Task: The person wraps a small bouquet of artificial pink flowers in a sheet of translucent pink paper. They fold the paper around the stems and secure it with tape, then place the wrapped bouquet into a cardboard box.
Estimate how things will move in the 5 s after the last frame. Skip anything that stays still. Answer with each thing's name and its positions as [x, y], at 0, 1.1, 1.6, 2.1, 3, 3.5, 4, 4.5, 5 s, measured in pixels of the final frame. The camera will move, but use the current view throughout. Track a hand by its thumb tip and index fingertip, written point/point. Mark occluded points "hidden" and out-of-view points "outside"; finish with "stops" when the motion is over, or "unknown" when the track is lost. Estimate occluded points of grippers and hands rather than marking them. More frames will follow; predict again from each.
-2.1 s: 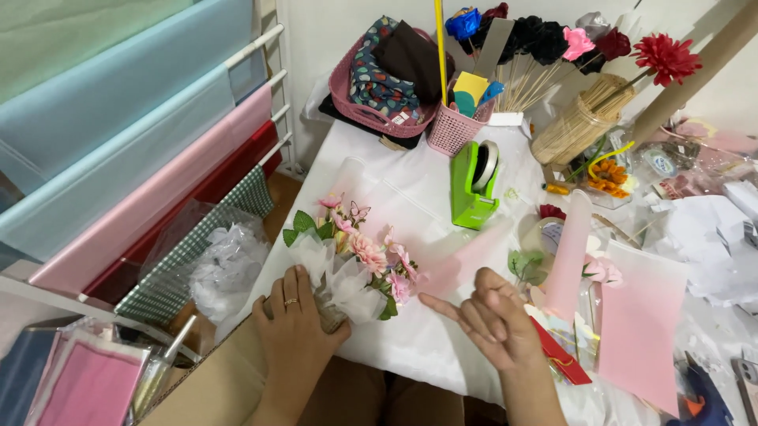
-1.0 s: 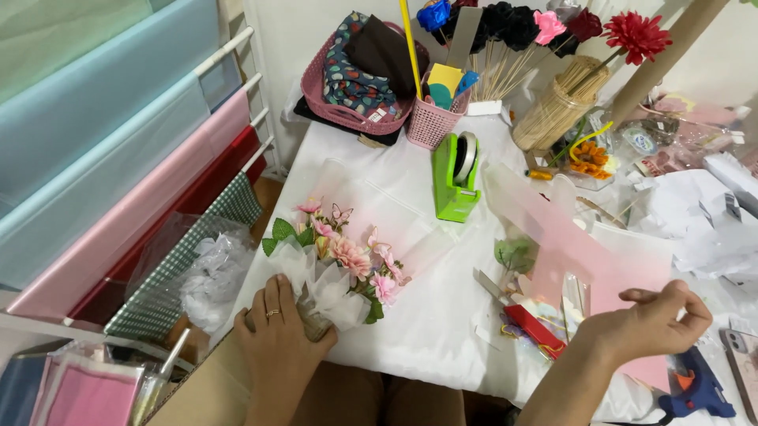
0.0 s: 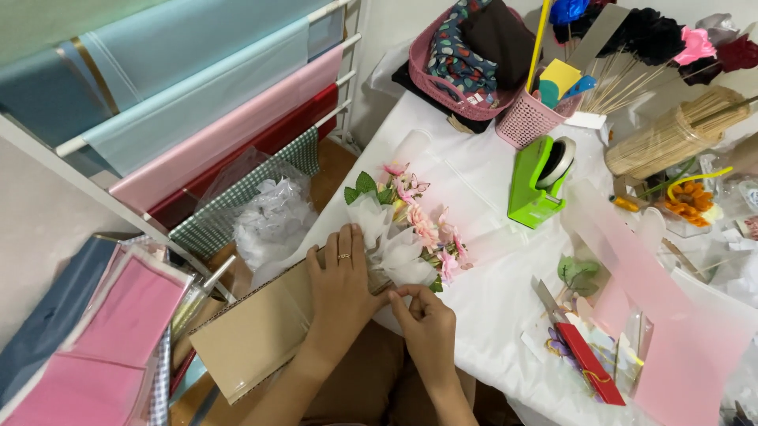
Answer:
right hand: [394, 297]/[395, 301] [379, 270]/[396, 285] [406, 307]/[411, 304] [410, 305]/[423, 313] [407, 306]/[393, 289] [414, 310]/[401, 306] [413, 313]/[395, 296] [409, 307]/[392, 287] [409, 305]/[392, 289]

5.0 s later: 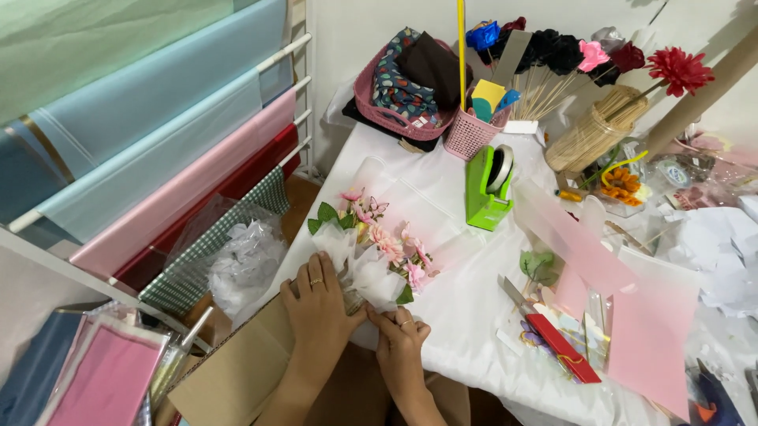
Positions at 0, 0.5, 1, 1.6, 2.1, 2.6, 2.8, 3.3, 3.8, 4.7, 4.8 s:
right hand: [384, 322]/[365, 309] [384, 321]/[366, 310] [384, 322]/[365, 309] [382, 322]/[366, 310] [377, 321]/[363, 306] [374, 320]/[367, 310] [373, 318]/[369, 313] [371, 315]/[370, 308] [370, 314]/[370, 311] [383, 308]/[396, 311] [394, 308]/[408, 308]

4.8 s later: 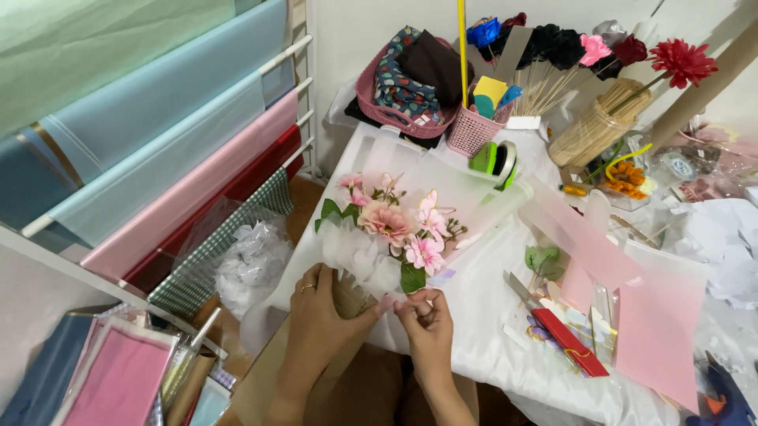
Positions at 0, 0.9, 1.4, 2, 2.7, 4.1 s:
pink flower bouquet with cardboard base and wrap: [365, 260] [413, 268] [438, 265] [421, 263] [419, 260] [427, 333]
left hand: [388, 305]/[335, 265] [388, 326]/[385, 283] [394, 307]/[403, 285] [413, 320]/[397, 301] [409, 309]/[397, 288] [381, 370]/[369, 347]
right hand: [400, 304]/[415, 304] [429, 325]/[420, 288] [427, 313]/[459, 291] [420, 311]/[451, 289] [419, 312]/[447, 296] [575, 264]/[538, 265]

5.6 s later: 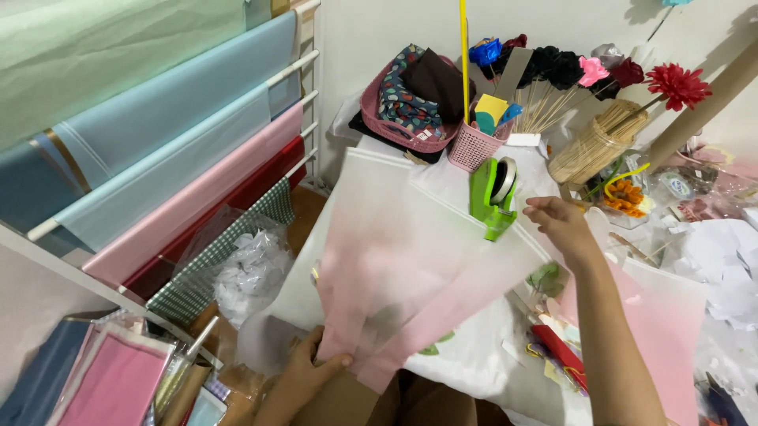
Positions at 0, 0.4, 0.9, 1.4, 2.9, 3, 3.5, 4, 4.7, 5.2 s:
pink flower bouquet with cardboard base and wrap: [381, 302] [358, 273] [372, 271] [372, 265] [387, 272] [384, 271] [384, 281] [394, 278] stops
left hand: [349, 357]/[344, 334] [343, 315]/[335, 308] [358, 307]/[355, 305] [362, 304]/[354, 301] [382, 314]/[368, 315] [377, 312]/[363, 311] [362, 305]/[364, 313] [366, 298]/[378, 292] [359, 298]/[371, 308] [378, 307]/[381, 314]
right hand: [528, 211]/[525, 206] [495, 201]/[521, 190] [507, 230]/[522, 229] [512, 241]/[519, 247] [392, 314]/[412, 322] [391, 313]/[414, 320] [409, 314]/[436, 339] [430, 322]/[445, 344] [432, 336]/[431, 318] [389, 350]/[392, 304]

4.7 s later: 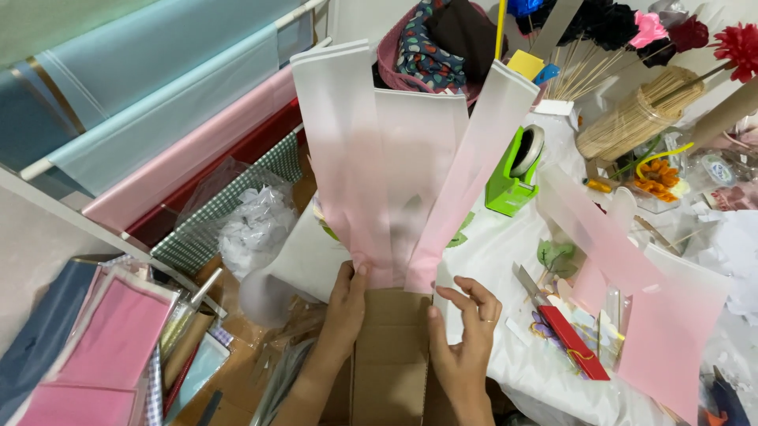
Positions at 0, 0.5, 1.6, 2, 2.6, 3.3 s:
pink flower bouquet with cardboard base and wrap: [397, 237] [401, 241] [406, 219] [412, 219] [414, 242] [440, 254]
left hand: [361, 264]/[373, 275] [381, 275]/[383, 283] [410, 307]/[414, 277] [368, 273]/[374, 258] [393, 291]/[379, 258] [406, 311]/[403, 279]
right hand: [435, 309]/[435, 291] [389, 320]/[396, 274] [448, 302]/[443, 262] [466, 282]/[461, 272] [460, 289]/[447, 299] [476, 288]/[468, 280]

